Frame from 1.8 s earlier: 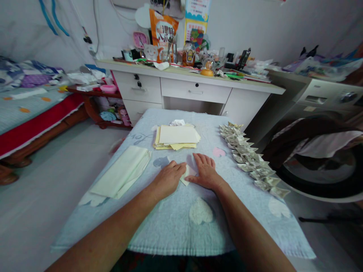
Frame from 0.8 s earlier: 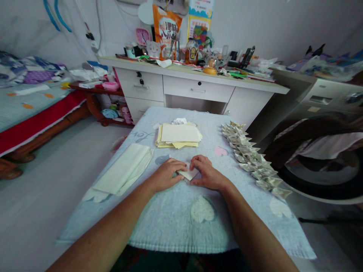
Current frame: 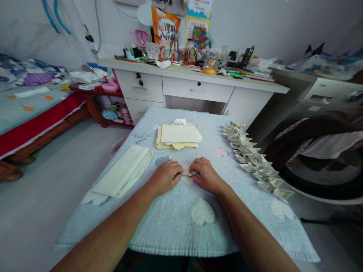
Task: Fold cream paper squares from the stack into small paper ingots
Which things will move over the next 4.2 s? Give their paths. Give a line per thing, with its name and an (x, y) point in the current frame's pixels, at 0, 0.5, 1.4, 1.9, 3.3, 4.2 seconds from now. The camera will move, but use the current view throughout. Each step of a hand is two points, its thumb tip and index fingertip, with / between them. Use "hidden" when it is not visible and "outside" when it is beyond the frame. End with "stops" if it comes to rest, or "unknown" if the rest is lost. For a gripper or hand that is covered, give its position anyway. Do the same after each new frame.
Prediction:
right hand: (195, 176)/(190, 174) (190, 174)/(190, 175) (195, 172)/(196, 173) (195, 169)/(196, 172) (191, 169)/(193, 171) (192, 168)/(195, 170)

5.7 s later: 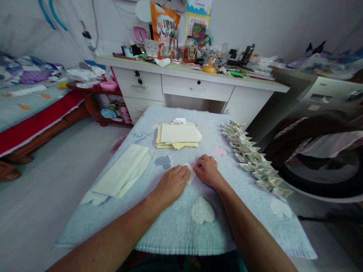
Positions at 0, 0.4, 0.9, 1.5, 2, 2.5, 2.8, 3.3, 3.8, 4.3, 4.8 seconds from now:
small folded cream paper: (190, 172) (190, 170) (191, 170) (190, 169) (189, 168) (188, 172) (186, 177) (184, 174) (184, 174) (182, 174) (180, 174)
left hand: (185, 178)/(189, 175) (186, 180)/(191, 174) (186, 181)/(191, 174) (185, 181)/(191, 174) (186, 181)/(191, 173) (184, 179)/(188, 178) (176, 181)/(185, 179) (176, 169)/(176, 171) (178, 172)/(177, 173) (175, 173)/(176, 175) (172, 171)/(174, 170)
right hand: (195, 167)/(196, 170) (195, 169)/(197, 170) (201, 167)/(201, 169) (197, 169)/(196, 154) (192, 167)/(193, 153) (189, 169)/(185, 171) (188, 170)/(186, 172) (188, 170)/(186, 172) (186, 170)/(186, 170) (182, 172)/(186, 169) (179, 171)/(185, 168)

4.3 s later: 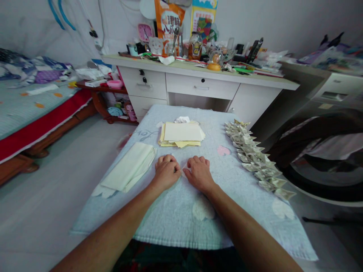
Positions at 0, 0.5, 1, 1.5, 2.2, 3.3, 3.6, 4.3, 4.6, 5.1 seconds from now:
small folded cream paper: (184, 172) (183, 172) (183, 170) (185, 174) (188, 172) (190, 171) (189, 169) (192, 161) (189, 165) (190, 166)
left hand: (178, 170)/(178, 173) (175, 169)/(177, 168) (174, 165)/(178, 164) (182, 170)/(179, 168) (184, 169)/(180, 168) (187, 170)/(185, 164) (188, 168)/(189, 166) (188, 166)/(185, 164) (185, 169)/(185, 162) (184, 171)/(185, 170)
right hand: (184, 170)/(189, 167) (181, 169)/(188, 166) (178, 170)/(188, 165) (187, 169)/(188, 168) (191, 169)/(190, 163) (192, 169)/(193, 165) (192, 168)/(192, 164) (192, 165)/(194, 166) (195, 166)/(191, 165) (198, 171)/(194, 168)

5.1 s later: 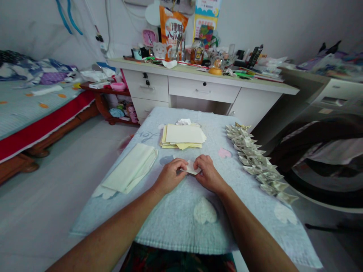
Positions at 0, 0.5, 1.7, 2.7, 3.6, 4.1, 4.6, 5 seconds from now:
right hand: (199, 174)/(195, 170) (198, 174)/(195, 173) (195, 168)/(198, 170) (195, 168)/(198, 170) (197, 166)/(199, 169) (198, 166)/(201, 167) (188, 169)/(194, 157) (196, 168)/(197, 153)

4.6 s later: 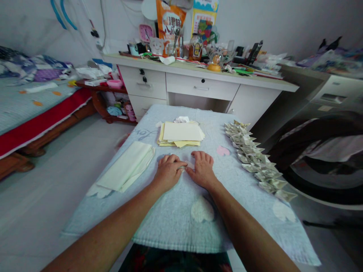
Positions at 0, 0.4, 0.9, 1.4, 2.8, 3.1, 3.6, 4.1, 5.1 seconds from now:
left hand: (181, 170)/(187, 165) (181, 170)/(187, 165) (181, 170)/(187, 165) (178, 167)/(179, 165) (177, 171)/(178, 168) (177, 171)/(181, 165) (178, 171)/(186, 165) (185, 172)/(188, 165) (188, 167)/(185, 160)
right hand: (186, 167)/(192, 155) (194, 166)/(196, 151) (203, 161)/(200, 153) (189, 168)/(186, 170) (182, 169)/(185, 167) (186, 168)/(189, 164) (196, 164)/(197, 161) (193, 170)/(189, 161) (185, 167)/(191, 167)

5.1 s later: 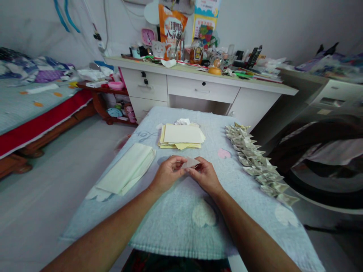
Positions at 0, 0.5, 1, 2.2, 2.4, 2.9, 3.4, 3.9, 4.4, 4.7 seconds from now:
small folded cream paper: (190, 163) (191, 164) (190, 165) (187, 169) (187, 169) (186, 171) (187, 168) (188, 168) (187, 171) (188, 171)
left hand: (189, 169)/(186, 162) (189, 171)/(187, 163) (186, 169)/(186, 158) (188, 173)/(186, 160) (190, 173)/(188, 169) (190, 174)/(187, 177) (189, 173)/(185, 175) (188, 171)/(187, 168) (184, 168)/(186, 167) (182, 174)/(189, 169)
right hand: (186, 170)/(192, 170) (188, 170)/(190, 168) (191, 169)/(193, 167) (189, 167)/(191, 170) (190, 167)/(192, 170) (189, 168)/(190, 172) (188, 169)/(189, 169) (188, 169)/(190, 171) (196, 176)/(191, 169) (195, 175)/(191, 170)

